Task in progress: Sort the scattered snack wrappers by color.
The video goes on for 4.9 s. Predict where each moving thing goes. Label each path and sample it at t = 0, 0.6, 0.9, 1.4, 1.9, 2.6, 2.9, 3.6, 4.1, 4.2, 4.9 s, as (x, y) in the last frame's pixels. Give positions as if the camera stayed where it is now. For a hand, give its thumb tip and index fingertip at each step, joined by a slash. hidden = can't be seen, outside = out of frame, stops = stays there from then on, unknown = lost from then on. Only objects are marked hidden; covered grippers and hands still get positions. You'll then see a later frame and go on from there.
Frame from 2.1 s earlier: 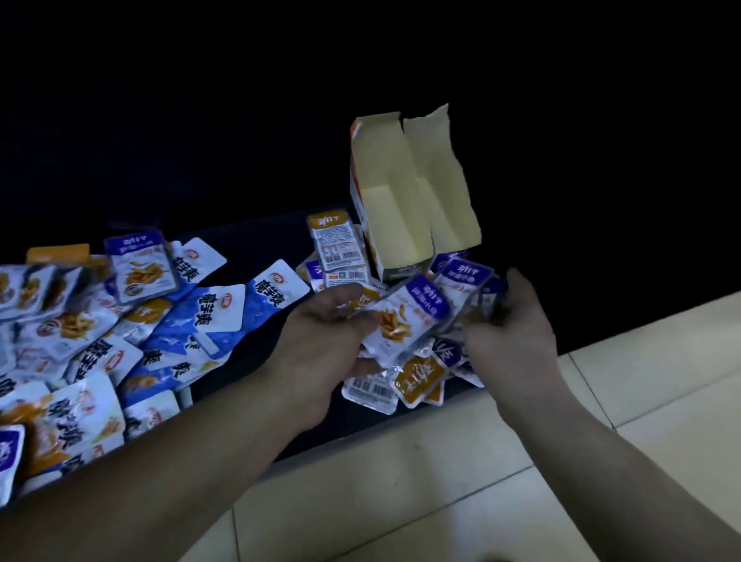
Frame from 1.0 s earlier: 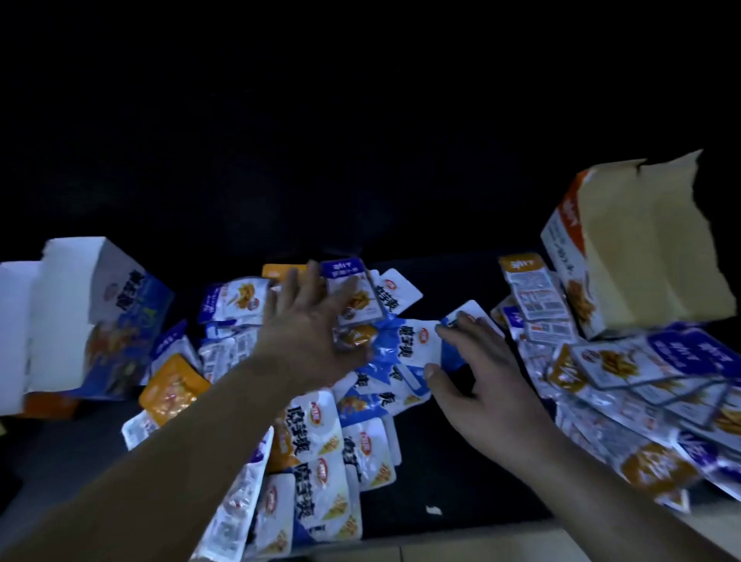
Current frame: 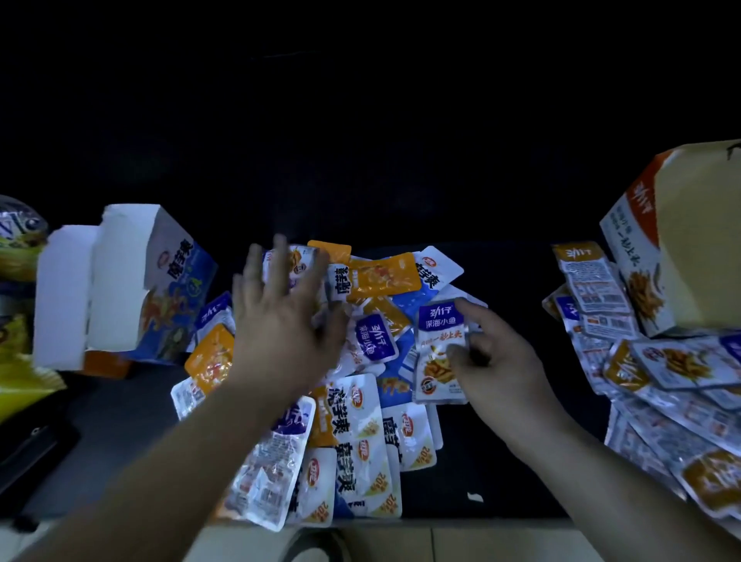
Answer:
purple-and-white fish snack packet: (440, 351) (428, 345) (427, 348) (443, 326) (433, 355) (469, 425) (575, 434) (660, 481) stops
purple-and-white fish snack packet: (368, 342) (364, 335) (368, 339) (373, 335) (340, 312) (473, 349) (550, 346) (624, 387) (648, 391) stops
purple-and-white fish snack packet: hidden hidden hidden hidden (389, 354) (417, 343) (418, 344) (464, 337) (586, 401) (572, 402) (572, 402)
left hand: (344, 305)/(319, 255) (362, 394)/(369, 358) (346, 356)/(314, 316) (343, 337)/(336, 295) (319, 305)/(319, 293) (421, 362)/(392, 306) (412, 386)/(399, 320) (519, 389)/(486, 323) (606, 475)/(621, 424) (567, 486)/(595, 445) (315, 506)/(257, 433)
right hand: (453, 351)/(452, 305) (437, 349)/(437, 303) (435, 354)/(436, 302) (460, 335)/(464, 281) (446, 350)/(441, 329) (490, 348)/(514, 305) (579, 349)/(596, 302) (685, 421)/(680, 391) (720, 431)/(718, 374) (691, 422)/(675, 371) (336, 438)/(344, 364)

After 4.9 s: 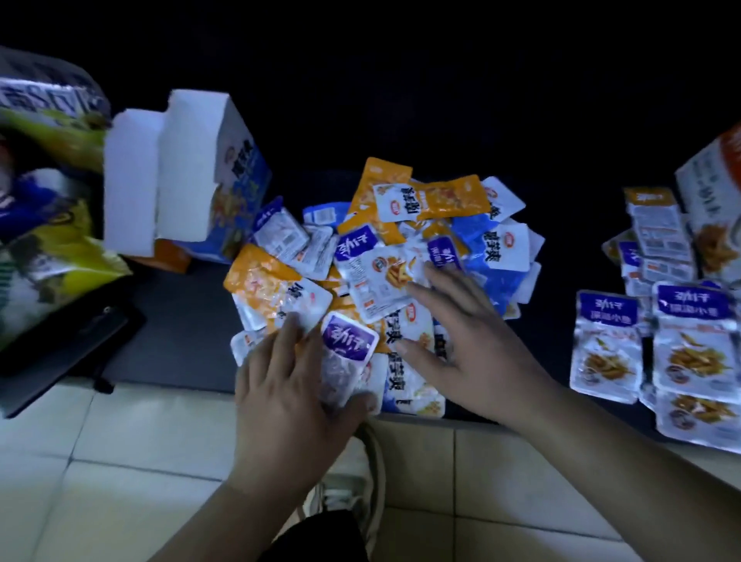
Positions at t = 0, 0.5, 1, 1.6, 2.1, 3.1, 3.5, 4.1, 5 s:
purple-and-silver snack packet: (342, 359) (306, 318) (396, 282) (399, 270) (413, 257) (629, 334) outside (719, 333) (681, 344)
small stack of purple-and-white snack packets: (380, 276) (380, 276) (365, 244) (364, 251) (383, 258) (666, 296) (721, 362) (654, 335) hidden
orange konjac snack packet: (431, 198) (431, 198) (431, 198) (431, 198) (431, 198) (431, 198) (431, 198) (431, 198) (407, 218)
left hand: (369, 397)/(317, 332) (322, 344)/(287, 299) (383, 287)/(378, 266) (398, 277)/(331, 210) (406, 262)/(395, 242) (627, 336)/(632, 296) (711, 365)/(734, 317) (623, 353)/(655, 307) (407, 281)/(384, 234)
right hand: (401, 340)/(408, 278) (391, 349)/(399, 272) (428, 320)/(441, 242) (431, 294)/(456, 232) (452, 273)/(463, 219) (683, 346)/(728, 284) outside (668, 329)/(665, 310) (435, 263)/(436, 220)

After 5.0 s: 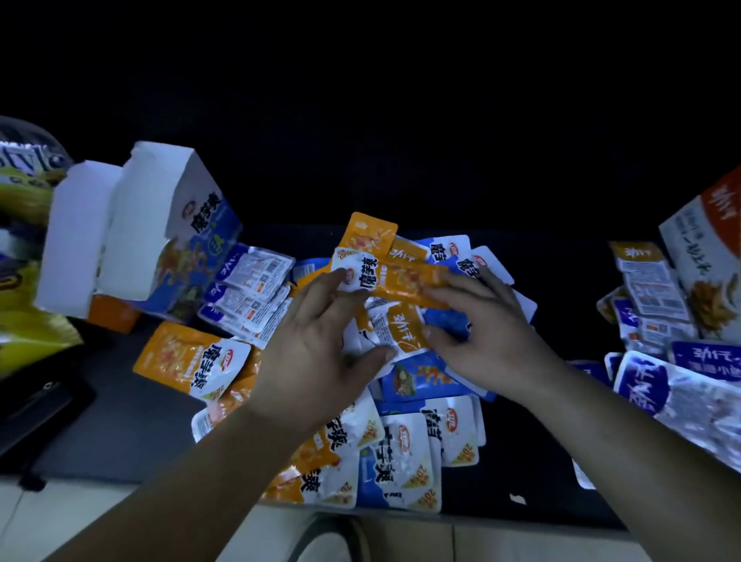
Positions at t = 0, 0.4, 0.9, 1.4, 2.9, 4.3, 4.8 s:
gold-and-white fish snack packet: (391, 330) (395, 333) (396, 327) (434, 339) (529, 346) (649, 352) (649, 352)
gold-and-white fish snack packet: hidden hidden hidden hidden (483, 337) (657, 394) (657, 394)
orange konjac snack packet: (390, 277) (400, 283) (411, 288) (430, 250) hidden (514, 315) (494, 333)
left hand: (393, 349)/(366, 297) (406, 358)/(375, 288) (385, 321)/(386, 314) (405, 310)/(414, 323) (474, 341)/(457, 303) (404, 470)/(371, 367) (349, 409)/(308, 338)
right hand: (423, 327)/(422, 280) (458, 347)/(467, 280) (460, 336)/(474, 274) (458, 329)/(456, 313) (528, 328)/(539, 278) (448, 420)/(469, 325) (433, 368)/(447, 335)

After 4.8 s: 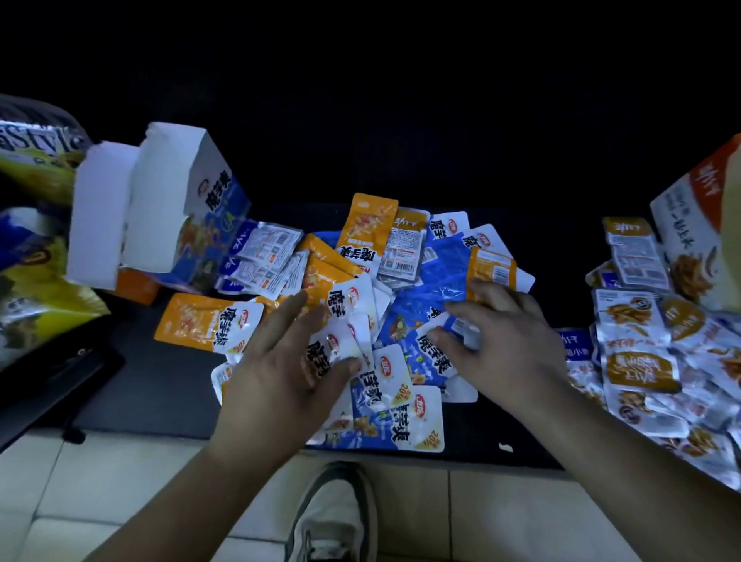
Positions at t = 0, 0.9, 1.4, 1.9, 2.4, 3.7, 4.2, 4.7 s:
orange konjac snack packet: (210, 323) (210, 323) (210, 323) (245, 345) (171, 341) (189, 326) stops
stack of gold-and-silver snack packets: hidden hidden hidden hidden (257, 335) (313, 335) (323, 352) (363, 342)
gold-and-silver snack packet: hidden hidden hidden hidden (240, 385) (257, 360) (210, 352) (333, 356)
left hand: (355, 368)/(317, 307) (397, 394)/(381, 321) (357, 381)/(316, 318) (261, 385)/(259, 335) (213, 370)/(198, 332) (250, 363)/(249, 331) (208, 354)/(185, 323) (354, 350)/(346, 312)
right hand: (431, 333)/(445, 305) (442, 348)/(450, 300) (356, 392)/(357, 323) (283, 397)/(278, 320) (271, 390)/(287, 328) (294, 319)/(309, 250) (307, 325)/(297, 262) (355, 320)/(371, 251)

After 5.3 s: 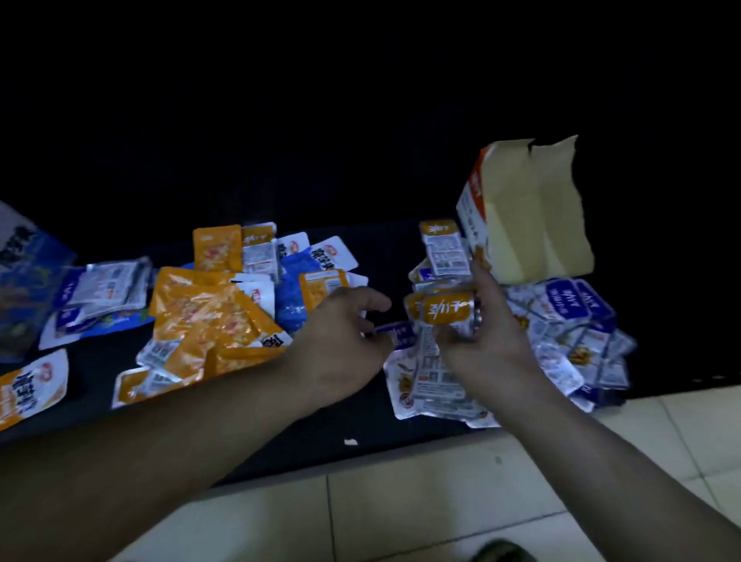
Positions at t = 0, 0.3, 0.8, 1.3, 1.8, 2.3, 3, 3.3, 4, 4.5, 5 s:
orange konjac snack packet: (324, 290) (324, 290) (324, 290) (345, 313) (342, 311) (315, 313) stops
stack of gold-and-silver snack packets: (441, 345) (454, 297) (437, 303) (410, 287) stops
gold-and-silver snack packet: (141, 386) (141, 386) (141, 386) (141, 386) (141, 386) (141, 386) (83, 422) outside (346, 370) (424, 345) (414, 355)
orange konjac snack packet: hidden hidden (173, 419) (173, 419) (173, 419) (162, 415) (149, 410) (117, 410) (130, 408) stops
orange konjac snack packet: hidden (258, 366) (258, 366) (270, 374) (263, 377) (211, 388) (211, 388) (211, 388) (211, 388) (211, 388) (176, 387)
left hand: (396, 329)/(391, 297) (426, 334)/(424, 315) (328, 389)/(334, 368) (258, 411)/(262, 385) (300, 413)/(300, 364) (220, 402)/(221, 358) (107, 453)/(72, 394) outside (241, 425)/(238, 393) (277, 436)/(275, 398) (148, 421)/(90, 382)
right hand: (443, 320)/(478, 248) (473, 319)/(495, 261) (411, 336)/(415, 311) (349, 356)/(369, 308) (335, 364)/(353, 322) (277, 368)/(301, 323) (156, 432)/(186, 354) (111, 421)/(154, 341) (354, 355)/(356, 304) (413, 376)/(418, 345) (193, 423)/(173, 340)

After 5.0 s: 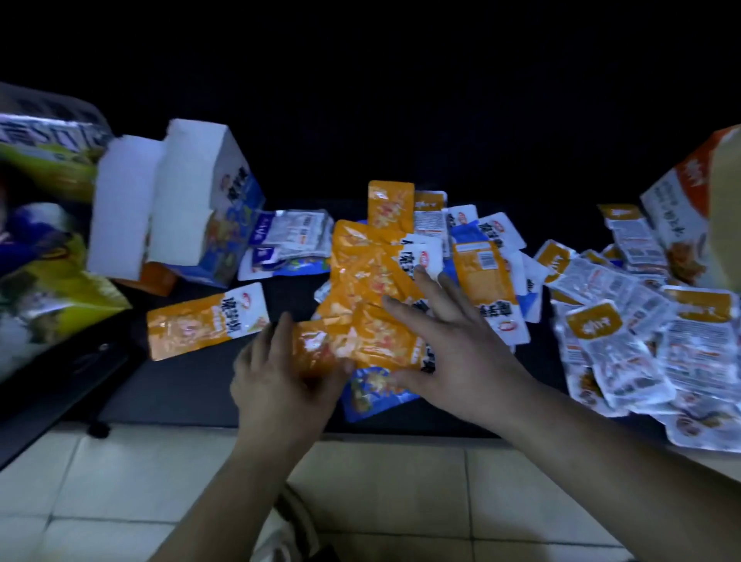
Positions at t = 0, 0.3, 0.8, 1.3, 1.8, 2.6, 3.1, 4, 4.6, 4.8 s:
orange konjac snack packet: (328, 345) (324, 341) (197, 328) (199, 316) stops
orange konjac snack packet: (388, 336) (367, 333) (314, 306) (139, 347) (154, 378) stops
orange konjac snack packets: hidden hidden hidden (361, 292) (365, 324) (327, 315) (326, 307) (157, 350) stops
gold-and-silver snack packets: hidden hidden (323, 317) (323, 317) (323, 317) hidden hidden (333, 317) (263, 286) (317, 300)
left hand: (349, 362)/(291, 317) (328, 360)/(311, 316) (176, 341)/(149, 324) (221, 385)/(227, 341) (273, 363)/(260, 330) (312, 302)/(298, 294) (304, 312)/(294, 296) (321, 316)/(295, 287) (265, 314)/(259, 308) (315, 328)/(301, 303)
right hand: (390, 373)/(381, 291) (373, 379)/(358, 285) (329, 317)/(343, 297) (256, 320)/(252, 277) (390, 313)/(392, 261) (384, 311)/(415, 244) (382, 306)/(346, 276) (385, 299)/(371, 277) (378, 289)/(387, 251) (344, 279)/(357, 242)

